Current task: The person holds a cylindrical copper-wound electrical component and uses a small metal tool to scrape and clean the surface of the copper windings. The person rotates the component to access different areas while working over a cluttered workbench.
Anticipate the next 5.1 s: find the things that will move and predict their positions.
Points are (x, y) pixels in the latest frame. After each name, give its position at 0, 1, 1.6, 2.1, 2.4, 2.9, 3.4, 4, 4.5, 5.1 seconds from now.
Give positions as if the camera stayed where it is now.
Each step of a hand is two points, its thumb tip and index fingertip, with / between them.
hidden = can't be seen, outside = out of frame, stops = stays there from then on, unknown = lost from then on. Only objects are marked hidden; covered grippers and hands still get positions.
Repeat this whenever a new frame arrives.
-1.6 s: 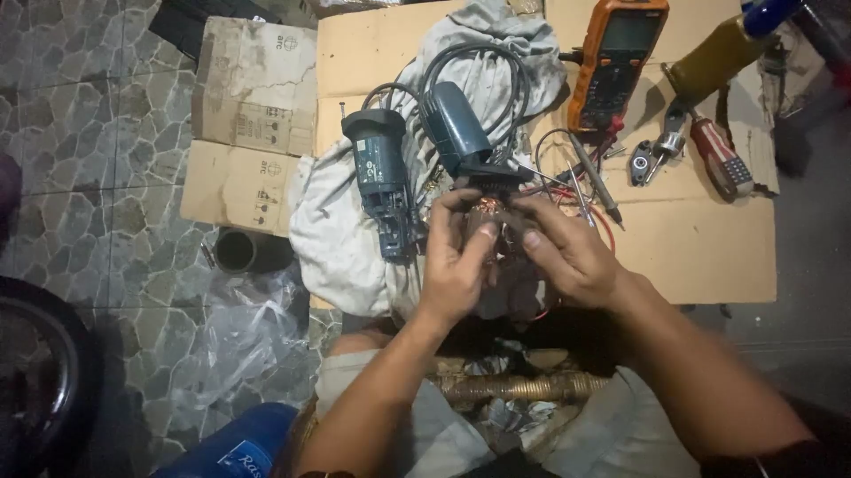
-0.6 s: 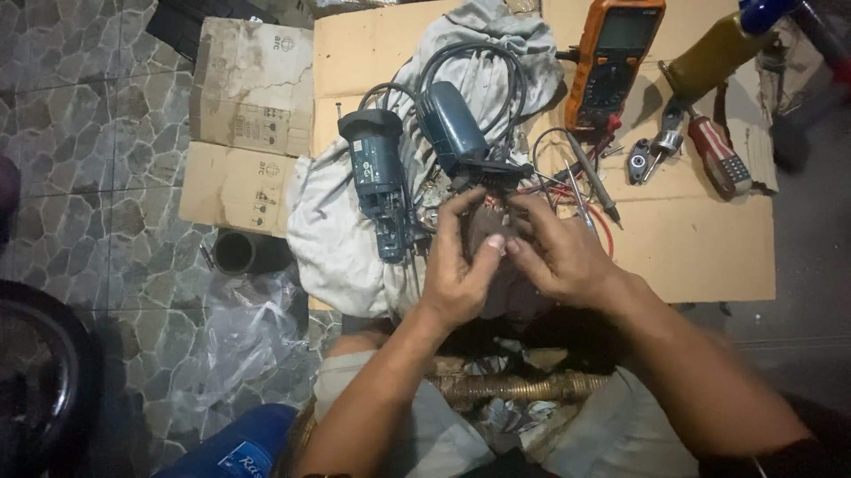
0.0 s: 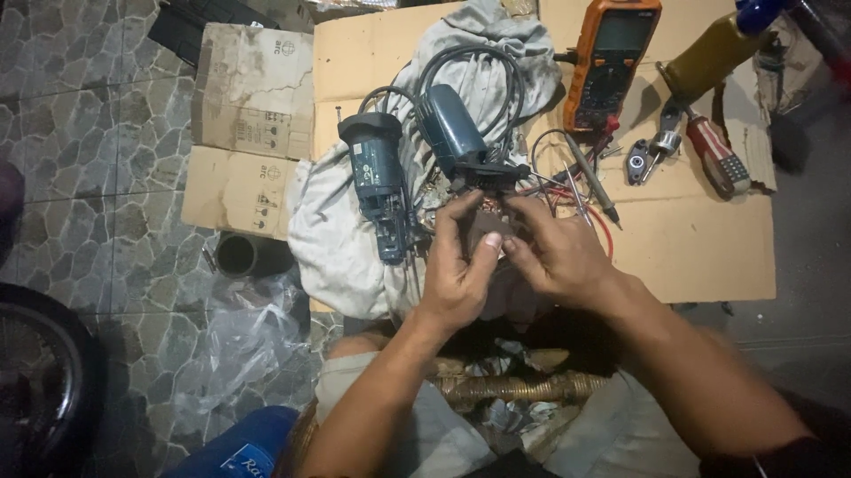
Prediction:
left hand: (490, 239)/(477, 198) (490, 239)/(478, 207) (494, 244)/(482, 204) (471, 217)/(466, 203) (480, 228)/(469, 188) (498, 239)/(479, 191) (488, 239)/(475, 189) (493, 242)/(479, 190) (491, 235)/(476, 191) (487, 238)/(476, 189)

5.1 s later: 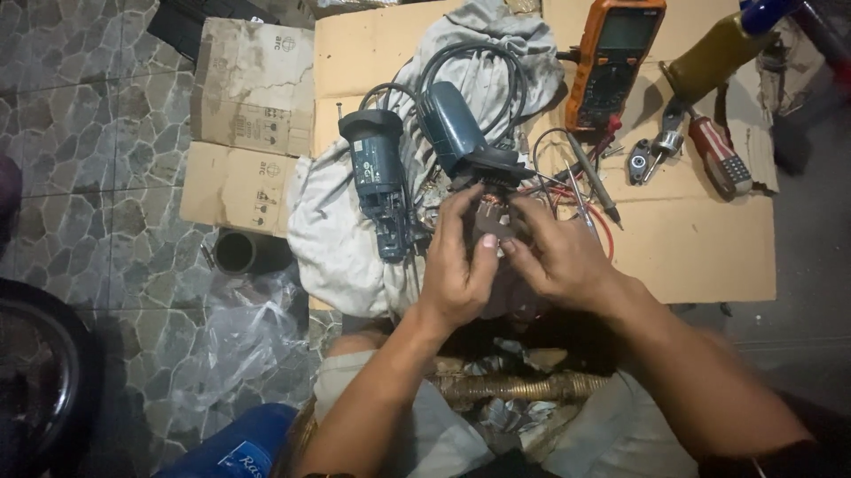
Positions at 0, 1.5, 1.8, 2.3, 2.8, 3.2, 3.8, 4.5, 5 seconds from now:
copper-wound motor armature: (488, 222) (486, 222) (477, 216) (471, 215) (447, 214) (425, 218) (420, 202) (443, 199) (470, 224)
red utility knife: hidden hidden (518, 242) (536, 236) (597, 181) (552, 188) (563, 176) stops
small dark piece of sandpaper: hidden hidden hidden hidden (533, 218) (533, 218) (482, 183) (521, 183) (495, 207)
left hand: (488, 238)/(478, 188) (493, 231)/(480, 186) (463, 220)/(463, 197) (465, 221)/(461, 194) (439, 216)/(437, 192) (404, 206)/(420, 200) (398, 191)/(420, 185) (423, 189)/(442, 188) (446, 208)/(461, 199)
right hand: (508, 247)/(504, 205) (517, 238)/(511, 206) (540, 214)/(518, 183) (531, 197)/(517, 171) (577, 166)/(597, 115) (537, 192)/(568, 117) (475, 187)/(470, 175) (521, 196)/(515, 184) (488, 212)/(502, 199)

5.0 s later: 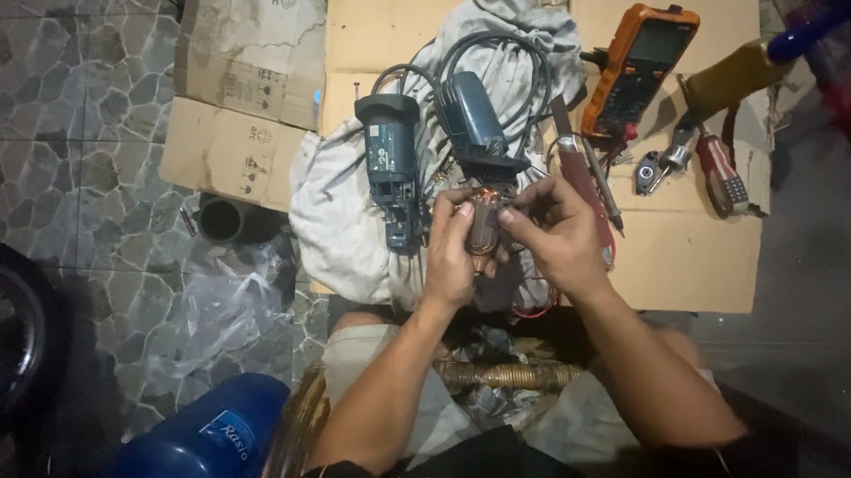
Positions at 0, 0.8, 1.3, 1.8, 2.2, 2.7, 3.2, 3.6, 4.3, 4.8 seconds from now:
small dark piece of sandpaper: (511, 208) (497, 206) (505, 213) (505, 213) (499, 221) (508, 207) (511, 210) (495, 246) (507, 210) (508, 211)
left hand: (463, 206)/(476, 197) (453, 208)/(467, 205) (464, 211)/(476, 206) (466, 212)/(468, 196) (467, 213)/(480, 198) (468, 223)/(475, 204) (458, 213)/(465, 192) (472, 217)/(476, 194) stops
right hand: (504, 214)/(518, 202) (492, 210)/(518, 197) (494, 217)/(525, 200) (492, 220)/(521, 207) (486, 229)/(513, 214) (496, 211)/(525, 197) (505, 216)/(534, 201) (483, 251)/(509, 236) (496, 214)/(526, 202) (509, 214)/(537, 201)

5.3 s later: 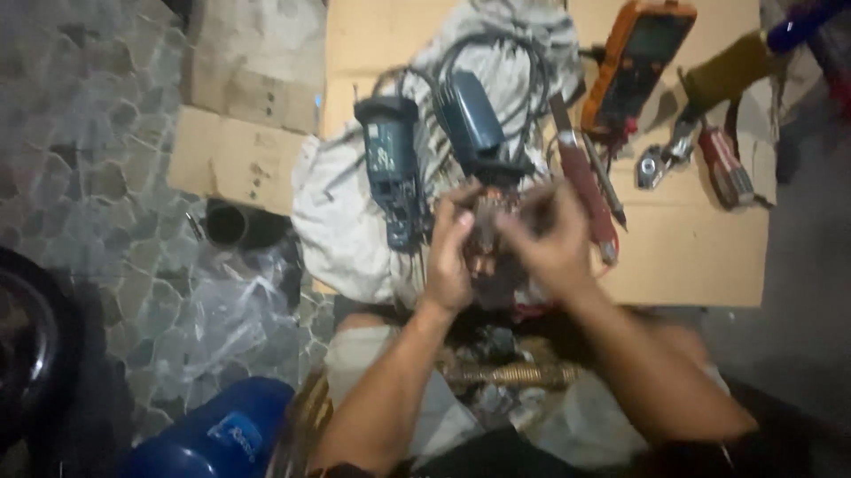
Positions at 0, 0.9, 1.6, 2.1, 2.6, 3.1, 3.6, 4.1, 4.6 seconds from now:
small dark piece of sandpaper: (507, 214) (505, 208) (506, 208) (500, 223) (494, 238) (495, 237) (504, 226) (508, 216) (509, 203)
left hand: (462, 217)/(476, 196) (458, 217)/(477, 190) (468, 213)/(472, 191) (463, 207)/(470, 190) (464, 212)/(471, 194) (467, 213)/(472, 190) (466, 214)/(473, 192) (470, 215)/(474, 195) (479, 217)/(483, 188)
right hand: (496, 216)/(526, 203) (495, 211)/(522, 201) (498, 213)/(519, 203) (485, 224)/(514, 215) (479, 244)/(504, 234) (482, 239)/(507, 232) (487, 229)/(508, 226) (499, 217)/(515, 219) (502, 205)/(517, 209)

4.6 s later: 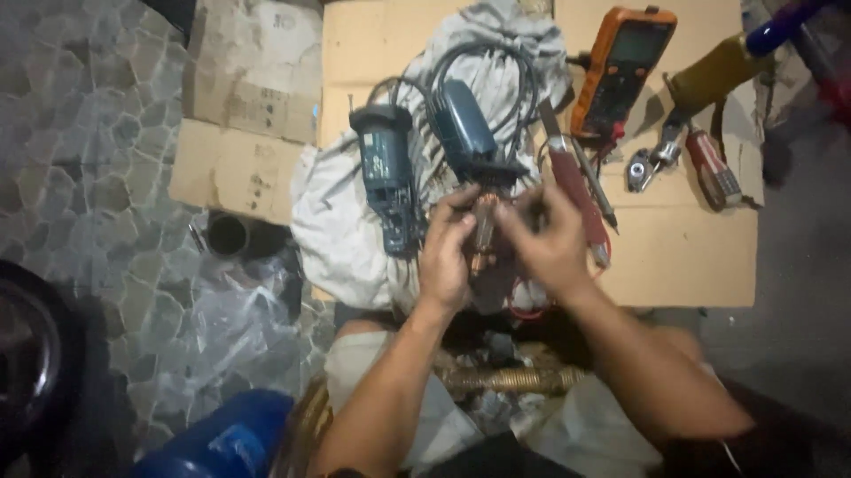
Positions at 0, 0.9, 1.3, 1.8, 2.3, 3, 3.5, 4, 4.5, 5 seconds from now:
copper-wound motor armature: (484, 227) (484, 225) (487, 227) (485, 230) (483, 231) (484, 228) (482, 229) (481, 231) (501, 230) (477, 203)
small dark piece of sandpaper: (505, 206) (501, 231) (507, 206) (503, 219) (495, 234) (500, 221) (503, 208) (502, 212) hidden hidden
left hand: (476, 219)/(479, 192) (463, 216)/(473, 191) (470, 217)/(478, 192) (474, 221)/(481, 194) (466, 222)/(478, 195) (464, 219)/(477, 192) (454, 220)/(473, 194) (461, 225)/(480, 196) (484, 261)/(506, 201) (458, 195)/(467, 181)
right hand: (498, 207)/(514, 211) (486, 235)/(505, 236) (497, 208)/(515, 215) (485, 221)/(504, 231) (478, 237)/(496, 244) (480, 224)/(496, 236) (496, 210)/(513, 219) (494, 210)/(510, 223) (546, 195)/(554, 204) (527, 218)/(523, 227)

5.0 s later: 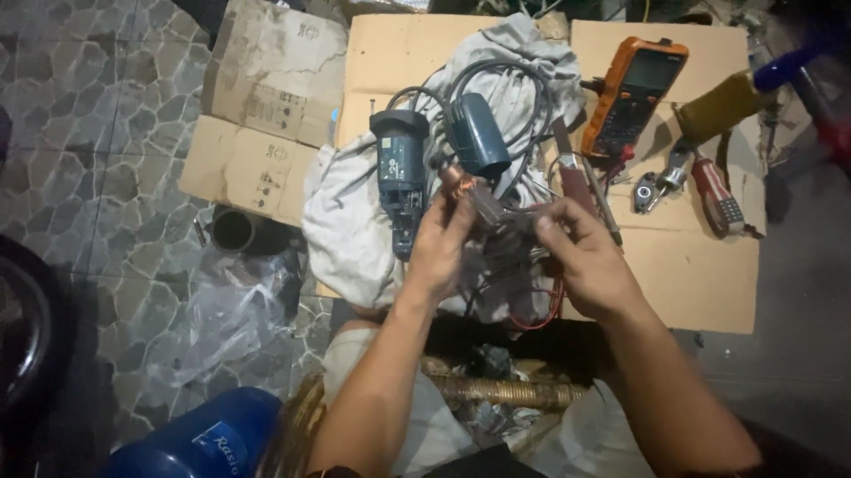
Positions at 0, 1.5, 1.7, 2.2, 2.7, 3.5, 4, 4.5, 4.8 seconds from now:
copper-wound motor armature: (487, 208) (504, 223) (503, 223) (501, 220) (504, 223) stops
small dark piece of sandpaper: hidden (512, 234) (521, 220) (522, 208) (524, 209) (526, 215) (518, 231) stops
left hand: (469, 199)/(477, 187) (510, 255)/(500, 203) (507, 250)/(496, 201) (507, 250)/(496, 203) (509, 252)/(496, 203) (509, 260)/(500, 206) (506, 258)/(498, 206) stops
right hand: (534, 226)/(530, 235) (501, 236)/(518, 235) (507, 225)/(525, 226) (514, 209)/(529, 213) (518, 208)/(532, 213) (517, 214)/(530, 225) (512, 229)/(527, 241) stops

